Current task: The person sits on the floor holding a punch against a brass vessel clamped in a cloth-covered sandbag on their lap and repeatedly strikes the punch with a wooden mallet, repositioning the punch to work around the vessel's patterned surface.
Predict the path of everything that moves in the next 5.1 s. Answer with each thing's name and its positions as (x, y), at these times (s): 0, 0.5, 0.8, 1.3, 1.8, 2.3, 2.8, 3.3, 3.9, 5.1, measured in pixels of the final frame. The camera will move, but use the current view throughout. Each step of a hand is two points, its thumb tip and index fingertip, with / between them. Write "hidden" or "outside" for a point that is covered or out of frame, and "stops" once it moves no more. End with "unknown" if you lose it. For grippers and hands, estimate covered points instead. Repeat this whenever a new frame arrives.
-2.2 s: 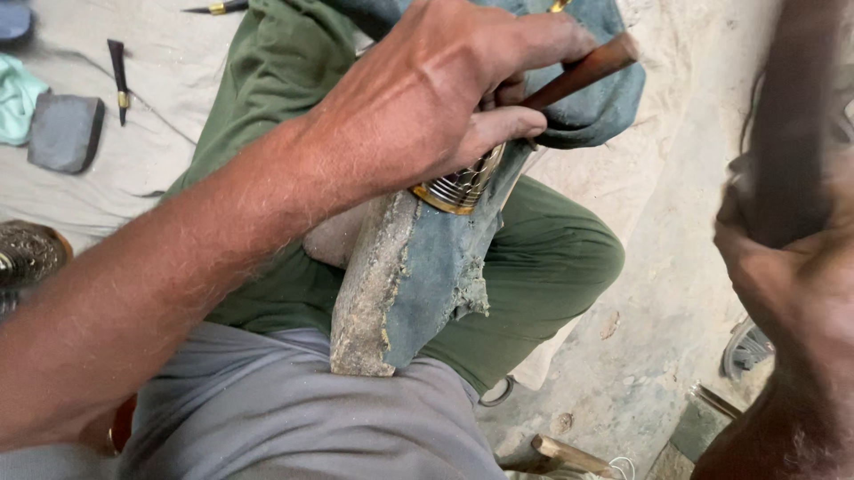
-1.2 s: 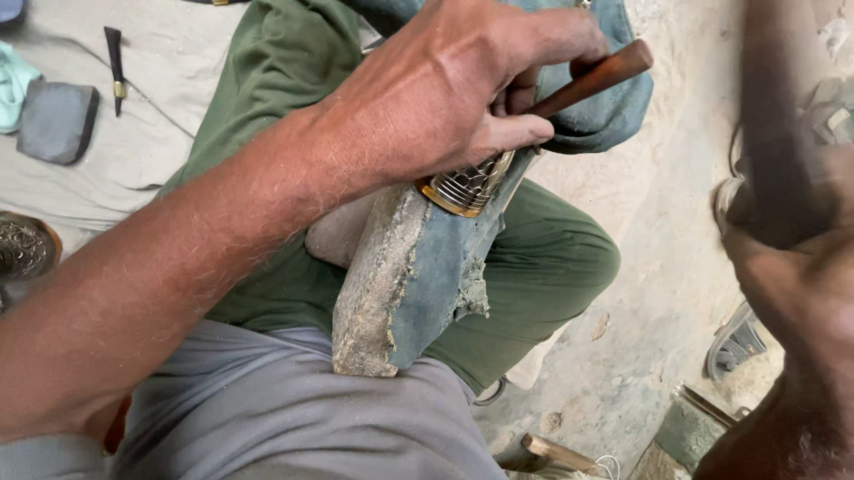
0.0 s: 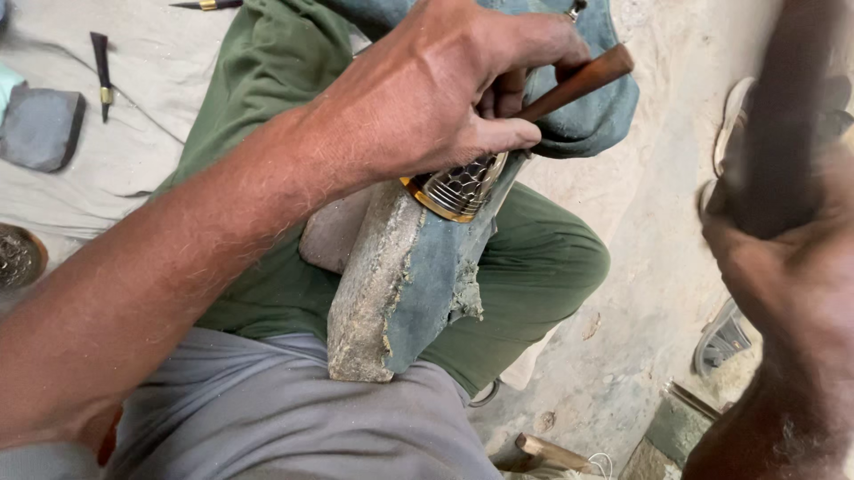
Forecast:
reddish-brown punch: (578, 84) (577, 82) (576, 84) (574, 83) (572, 80) (568, 75) (581, 102) (579, 116) (584, 118) (596, 126)
dark wooden mallet stick: (790, 120) (766, 114) (794, 130) (717, 101) (814, 141) (821, 205) (777, 252) (709, 178) (725, 182) (737, 226)
left hand: (531, 133)/(570, 69) (529, 134)/(567, 74) (527, 132)/(558, 79) (534, 128)/(576, 70) (529, 128)/(570, 64) (523, 127)/(571, 45) (542, 148)/(589, 84) (547, 152)/(604, 88) (550, 153)/(593, 99) (558, 159)/(604, 111)
right hand: (715, 185)/(749, 155) (703, 185)/(738, 143) (690, 185)/(721, 140) (689, 184)/(723, 130) (709, 192)/(750, 159) (741, 223)/(767, 217) (714, 236)/(743, 215) (687, 232)/(718, 218) (685, 234)/(717, 214) (655, 252)/(689, 227)

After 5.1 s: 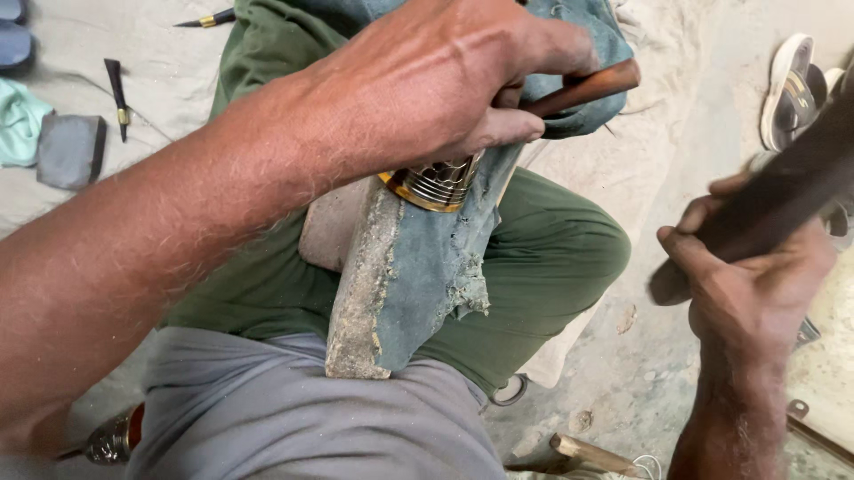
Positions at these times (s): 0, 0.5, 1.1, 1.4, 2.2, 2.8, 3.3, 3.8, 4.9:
reddish-brown punch: (583, 89) (584, 99) (564, 21) (523, 21) (541, 46) (545, 42) (512, 50) (480, 57) (533, 95)
dark wooden mallet stick: (774, 193) (750, 174) (765, 233) (697, 181) (842, 224) (849, 158) (749, 253) (678, 211) (845, 173)
left hand: (545, 130)/(590, 71) (536, 140)/(588, 79) (530, 87)/(528, 30) (486, 93)/(506, 4) (511, 97)/(546, 21) (505, 107)/(543, 25) (458, 45)/(430, 10) (457, 129)/(469, 44) (495, 147)/(531, 60)
right hand: (678, 231)/(716, 198) (682, 234)/(703, 219) (668, 227)/(718, 208) (656, 207)/(677, 178) (771, 209)/(824, 175) (735, 207)/(783, 156) (659, 237)/(718, 203) (623, 261)/(649, 222) (729, 205)/(769, 174)

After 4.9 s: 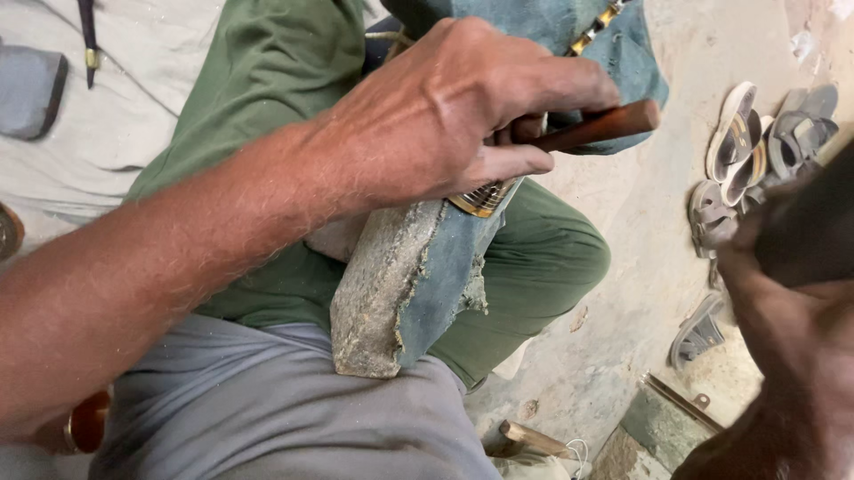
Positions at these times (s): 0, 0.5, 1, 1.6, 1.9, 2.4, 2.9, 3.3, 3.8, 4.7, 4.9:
reddish-brown punch: (595, 128) (594, 127) (594, 125) (592, 89) (592, 94) (602, 108) (599, 105) (599, 104) (596, 113) (589, 113) (590, 106)
dark wooden mallet stick: (807, 224) (734, 149) (817, 230) (803, 283) (815, 220) (810, 167) (785, 159) (800, 187) (745, 158) (736, 149) (812, 232)
left hand: (545, 168)/(602, 97) (554, 166)/(614, 94) (554, 161)/(615, 92) (551, 138)/(606, 49) (552, 149)/(591, 66) (557, 147)/(616, 84) (556, 152)/(608, 71) (558, 147)/(609, 74) (548, 150)/(600, 89) (540, 161)/(590, 94) (550, 148)/(605, 67)
right hand: (712, 238)/(746, 216) (703, 239)/(740, 208) (716, 266)/(755, 233) (747, 256)/(793, 239) (750, 240)/(786, 214) (718, 234)/(758, 192) (717, 248)/(746, 216) (710, 233)/(752, 203) (735, 241)/(751, 222) (731, 248)/(756, 230) (756, 245)/(768, 229)

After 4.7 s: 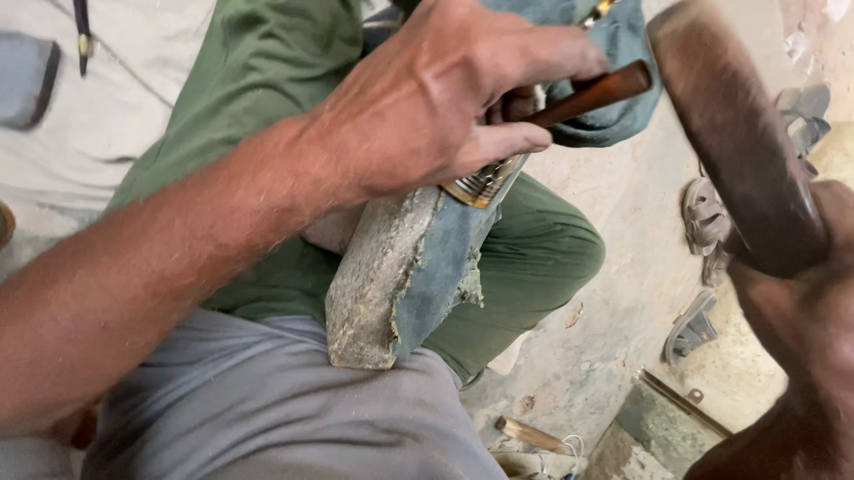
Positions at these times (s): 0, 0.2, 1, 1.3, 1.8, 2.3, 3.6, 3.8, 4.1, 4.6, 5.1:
reddish-brown punch: (590, 97) (591, 90) (591, 97) (587, 103) (590, 90) (579, 43) (540, 153) (538, 151) (535, 150) (535, 157) (546, 156)
dark wooden mallet stick: (737, 140) (810, 225) (807, 230) (818, 161) (783, 268) (773, 164) (646, 292) (678, 266) (694, 230) (617, 187) (692, 227)
left hand: (539, 148)/(591, 77) (549, 134)/(607, 48) (542, 147)/(600, 66) (542, 146)/(600, 62) (555, 141)/(599, 51) (557, 121)/(547, 50) (515, 185)/(548, 131) (511, 183)/(541, 132) (501, 175)/(541, 128) (506, 175)/(548, 133) (509, 181)/(544, 141)
right hand: (729, 240)/(755, 223) (754, 238)/(767, 222) (746, 241)/(772, 236) (751, 245)/(783, 243) (763, 242)/(781, 228) (662, 261)/(696, 220) (566, 322)/(615, 262) (576, 288)/(639, 258) (605, 275)/(636, 252) (620, 259)/(633, 248) (628, 245)/(646, 243)

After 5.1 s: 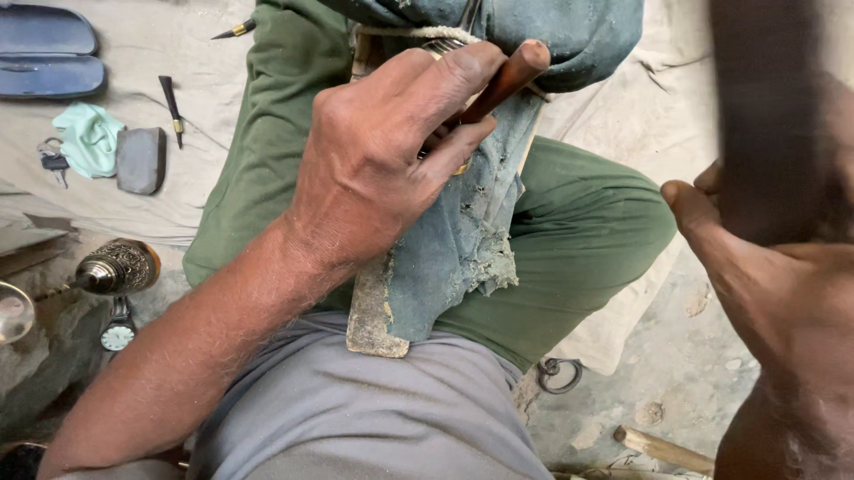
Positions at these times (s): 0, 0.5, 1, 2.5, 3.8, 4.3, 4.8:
reddish-brown punch: (504, 83) (504, 79) (510, 91) (513, 97) (503, 97) (402, 83) (393, 38)
dark wooden mallet stick: (767, 123) (818, 132) (826, 142) (799, 139) (680, 122) (562, 120) (627, 100)
left hand: (481, 125)/(484, 63) (476, 124)/(483, 55) (484, 127)/(493, 71) (485, 133)/(500, 67) (483, 122)/(492, 73) (402, 121)/(392, 65) (394, 92)/(381, 10)
right hand: (678, 173)/(700, 163) (741, 220)/(761, 241) (722, 226)/(763, 211) (734, 238)/(772, 242) (707, 213)/(741, 211) (518, 204)/(529, 118) (510, 214)/(535, 155)

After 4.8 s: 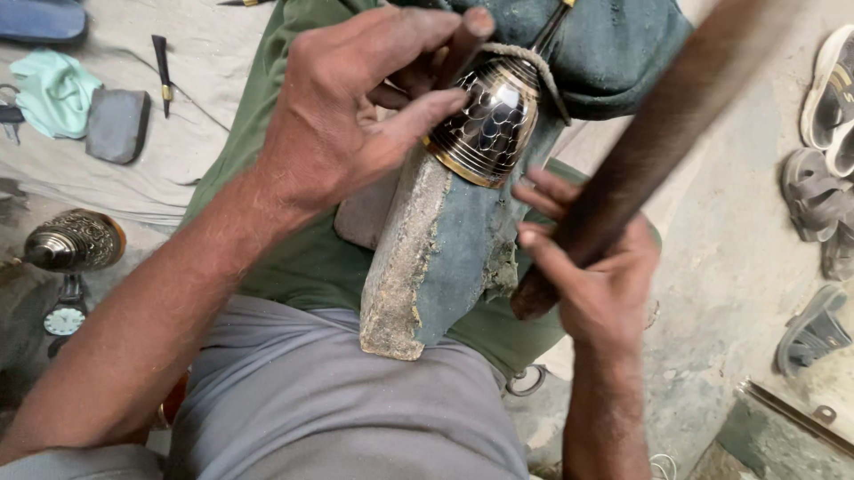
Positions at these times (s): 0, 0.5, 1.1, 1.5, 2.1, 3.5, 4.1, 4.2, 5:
reddish-brown punch: (462, 51) (551, 95) (575, 119) (579, 124) (581, 126) outside (585, 47) (598, 67) (611, 58)
dark wooden mallet stick: (654, 140) (803, 291) (843, 181) (780, 192) (853, 293) (832, 210) (812, 242) (795, 130) (839, 181)
left hand: (449, 101)/(459, 23) (531, 149)/(556, 64) (537, 173)/(584, 77) (538, 169)/(592, 88) (537, 169)/(591, 92) (528, 66)/outside (557, 102)/(597, 11) (557, 114)/(596, 24) (565, 117)/(607, 21)
right hand: (531, 230)/(559, 177) (696, 285)/(737, 253) (774, 292)/(818, 263) (768, 282)/(810, 272) (770, 282)/(800, 274) (727, 228)/(797, 181) (715, 225)/(746, 224) (702, 222)/(739, 219) (718, 202)/(764, 203)

